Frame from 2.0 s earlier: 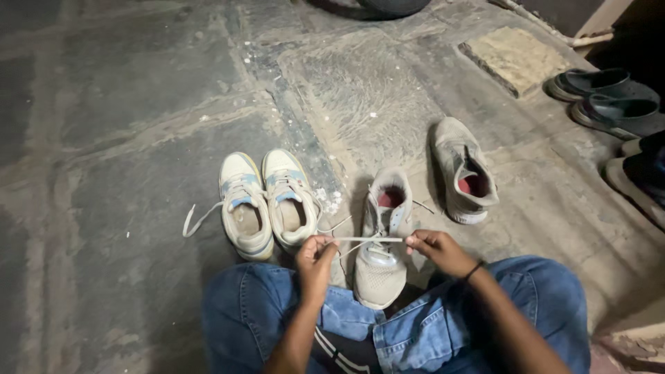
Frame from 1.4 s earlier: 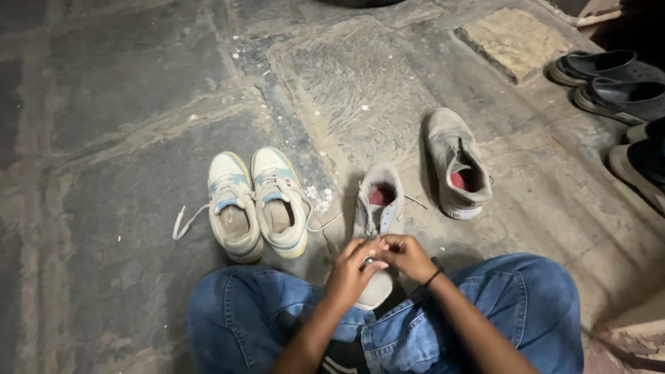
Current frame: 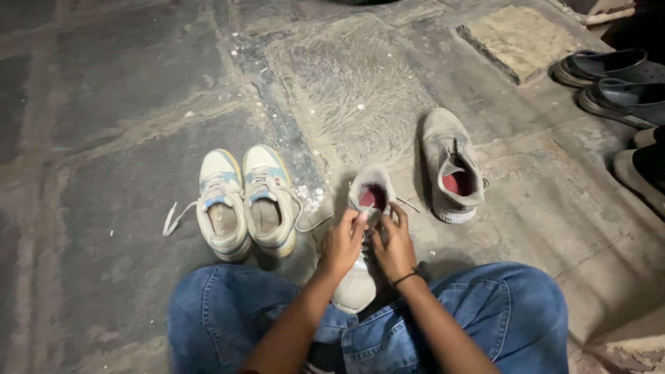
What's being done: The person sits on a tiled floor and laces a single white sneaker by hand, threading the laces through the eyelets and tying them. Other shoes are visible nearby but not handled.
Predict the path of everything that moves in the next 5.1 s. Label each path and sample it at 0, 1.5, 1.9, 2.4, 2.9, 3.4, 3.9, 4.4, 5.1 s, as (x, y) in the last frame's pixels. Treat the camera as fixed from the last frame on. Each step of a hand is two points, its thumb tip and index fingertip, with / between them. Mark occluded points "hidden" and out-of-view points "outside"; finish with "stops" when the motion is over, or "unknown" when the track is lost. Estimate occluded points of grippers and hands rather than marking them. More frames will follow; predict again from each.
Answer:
left hand: (363, 218)/(359, 220) (344, 226)/(346, 226) (340, 227)/(343, 224) (344, 228)/(346, 226) (344, 222)/(347, 220) (355, 236)/(349, 224) (359, 234)/(353, 226) (356, 238)/(351, 228) (365, 237)/(349, 225)
right hand: (372, 232)/(378, 222) (374, 231)/(379, 222) (378, 230)/(376, 225) (375, 238)/(367, 229) (371, 239)/(368, 231) (374, 235)/(378, 217) (375, 235)/(376, 227) (378, 235)/(374, 229) (382, 234)/(374, 236)

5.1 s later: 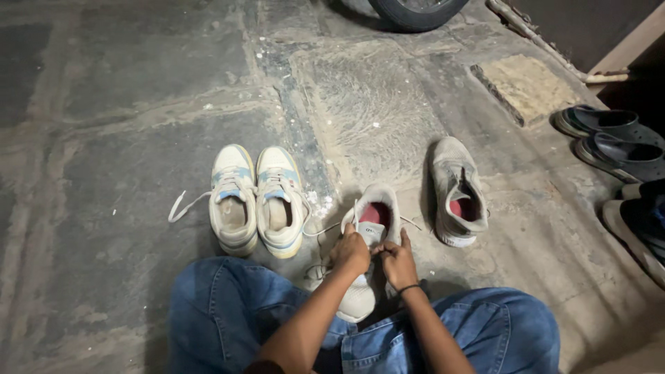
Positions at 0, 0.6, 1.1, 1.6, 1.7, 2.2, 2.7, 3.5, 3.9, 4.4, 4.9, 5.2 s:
left hand: (367, 252)/(353, 239) (360, 247)/(357, 238) (361, 240)/(359, 234) (371, 251)/(366, 234) (369, 252)/(368, 234) (366, 248)/(368, 234) (365, 254)/(362, 230) (366, 246)/(372, 229) (351, 244)/(363, 224) (335, 255)/(333, 236) (355, 262)/(347, 261) (339, 232)/(334, 231)
right hand: (383, 252)/(374, 253) (385, 254)/(381, 244) (383, 256)/(380, 248) (381, 252)/(382, 242) (378, 247)/(382, 241) (374, 231)/(372, 206) (374, 253)/(369, 237) (379, 247)/(376, 240) (385, 242)/(379, 235) (406, 211)/(405, 210) (413, 207)/(412, 208) (418, 208)/(418, 211)

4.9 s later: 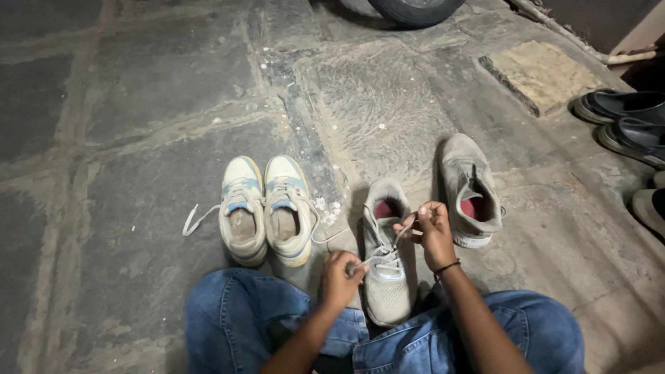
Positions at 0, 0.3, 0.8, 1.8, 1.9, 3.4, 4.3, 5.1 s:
left hand: (367, 267)/(358, 265) (348, 238)/(343, 237) (376, 270)/(362, 273) (363, 248)/(360, 239) (365, 243)/(359, 219) (360, 248)/(379, 229) (363, 246)/(366, 242) (377, 241)/(370, 228)
right hand: (423, 208)/(422, 208) (429, 208)/(429, 211) (412, 213)/(413, 211) (402, 257)/(405, 252) (403, 250)/(411, 247) (400, 219)/(414, 231) (388, 247)/(399, 247) (389, 237)/(403, 239)

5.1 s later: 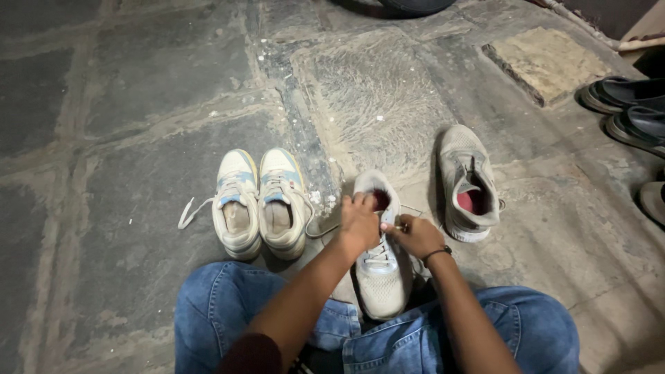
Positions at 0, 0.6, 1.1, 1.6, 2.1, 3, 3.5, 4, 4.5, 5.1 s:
grey-white sneaker with red insole: (379, 244) (380, 244) (379, 243) (380, 246) (374, 248) (359, 241) (355, 242) (356, 243) (382, 238) (384, 258)
off-white shoelace: (378, 251) (378, 248) (377, 247) (378, 248) (373, 248) (355, 239) (363, 254) (351, 254) (370, 238) (371, 258)
left hand: (373, 233)/(367, 220) (372, 225)/(367, 220) (366, 216)/(365, 209) (362, 233)/(359, 223) (358, 236)/(345, 233) (325, 192)/(317, 201) (366, 248)/(370, 242) (368, 296)/(335, 255) (370, 285)/(350, 233) (361, 291)/(344, 241)
right hand: (385, 228)/(401, 231) (389, 220)/(403, 221) (394, 220)/(405, 212) (389, 230)/(404, 232) (395, 245)/(408, 244) (383, 240)/(385, 242) (373, 263)/(393, 281) (378, 237)/(365, 222) (398, 224)/(392, 210) (387, 271)/(393, 255)

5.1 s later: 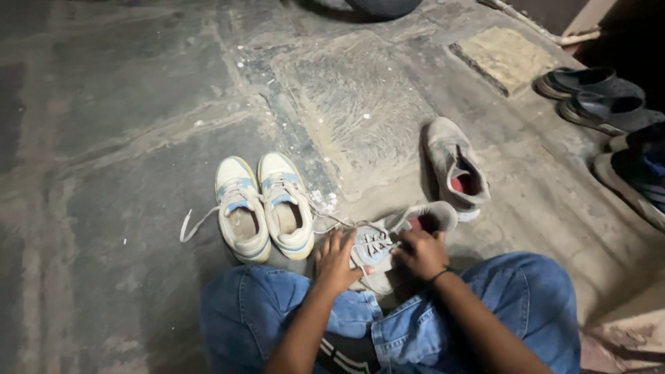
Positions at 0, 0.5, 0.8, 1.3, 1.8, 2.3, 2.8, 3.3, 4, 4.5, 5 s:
off-white shoelace: (378, 243) (377, 244) (376, 241) (377, 241) (377, 241) (378, 239) (382, 244) (382, 243) (380, 230) (370, 221) (379, 226)
left hand: (372, 273)/(353, 228) (351, 259)/(356, 234) (351, 258)/(360, 240) (365, 269)/(369, 257) (370, 268)/(370, 258) (368, 263)/(370, 252) (358, 247)/(358, 236) (385, 233)/(387, 227) (385, 212)/(384, 210) (352, 177)/(333, 144) (376, 235)/(376, 238)
right hand: (393, 253)/(398, 238) (387, 253)/(393, 242) (387, 251)/(392, 240) (388, 251)/(390, 239) (388, 249)/(391, 240) (387, 237)/(393, 234) (393, 233)/(393, 230) (390, 240)/(387, 232) stops

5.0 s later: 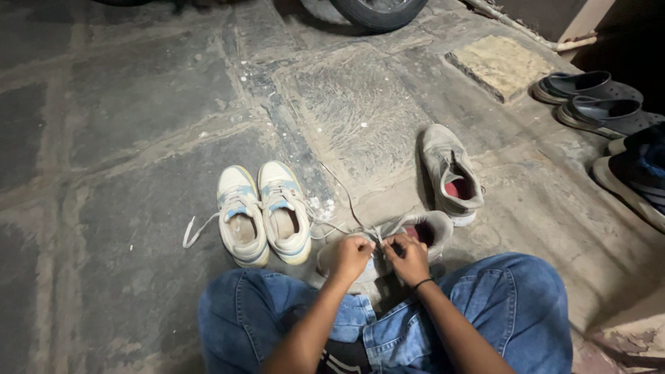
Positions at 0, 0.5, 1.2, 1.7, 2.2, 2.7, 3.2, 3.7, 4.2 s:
off-white shoelace: (374, 235) (376, 243) (374, 223) (368, 192) (363, 190) (364, 194) (367, 229) (378, 247) (379, 247)
left hand: (372, 244)/(371, 248) (378, 242)/(378, 243) (374, 183)/(374, 182) (362, 126)/(366, 123) (355, 114)/(352, 107) (361, 147)/(365, 122) (372, 199)/(374, 193) (380, 233)/(381, 230) (379, 233)/(379, 231)
right hand: (383, 246)/(387, 245) (382, 253)/(386, 247) (383, 261)/(385, 256) (382, 265)/(384, 260) (400, 242)/(394, 240) (394, 234)/(395, 237) (396, 238)/(393, 244) stops

